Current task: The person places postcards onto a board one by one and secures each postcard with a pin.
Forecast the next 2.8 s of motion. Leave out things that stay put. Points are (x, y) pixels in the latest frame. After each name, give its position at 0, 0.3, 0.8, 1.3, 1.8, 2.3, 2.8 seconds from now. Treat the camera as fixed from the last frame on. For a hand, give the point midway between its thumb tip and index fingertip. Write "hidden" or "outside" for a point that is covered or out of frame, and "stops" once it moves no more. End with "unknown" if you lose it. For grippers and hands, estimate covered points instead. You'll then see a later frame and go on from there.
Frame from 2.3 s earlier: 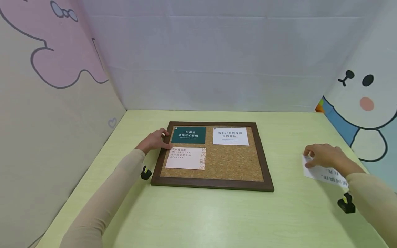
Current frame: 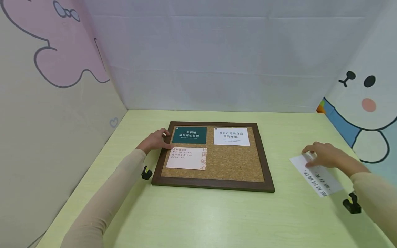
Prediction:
white postcard with large black Chinese text: (316, 174) (317, 174) (316, 174) (308, 172) (309, 172) (308, 171) (296, 164)

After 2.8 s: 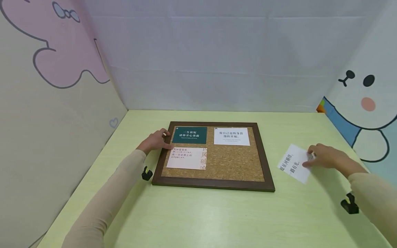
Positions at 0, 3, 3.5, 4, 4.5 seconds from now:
white postcard with large black Chinese text: (297, 163) hidden hidden (306, 150) (306, 145)

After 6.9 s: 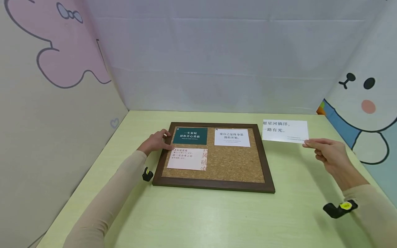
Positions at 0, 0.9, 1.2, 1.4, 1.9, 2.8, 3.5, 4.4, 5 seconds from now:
white postcard with large black Chinese text: (285, 132) (250, 143) (243, 148) (239, 152) (234, 156) stops
left hand: (171, 142) (171, 142) (171, 142) (171, 142) (170, 142) (171, 142) (171, 142) (171, 142) (155, 138)
right hand: (304, 141) (269, 151) (261, 156) (256, 159) (252, 165) (255, 164) (248, 157) (245, 161) (244, 161)

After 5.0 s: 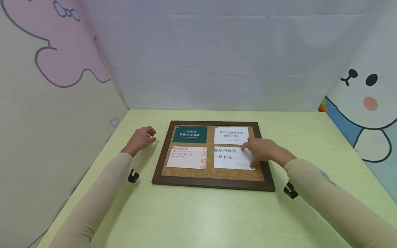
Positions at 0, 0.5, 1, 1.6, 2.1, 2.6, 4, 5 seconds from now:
small metal pushpin: (158, 141) (157, 140) hidden hidden (156, 144) (157, 144) (156, 140) (177, 132)
left hand: (155, 136) (156, 141) (154, 140) (153, 144) (153, 143) (155, 144) (154, 139) (175, 133)

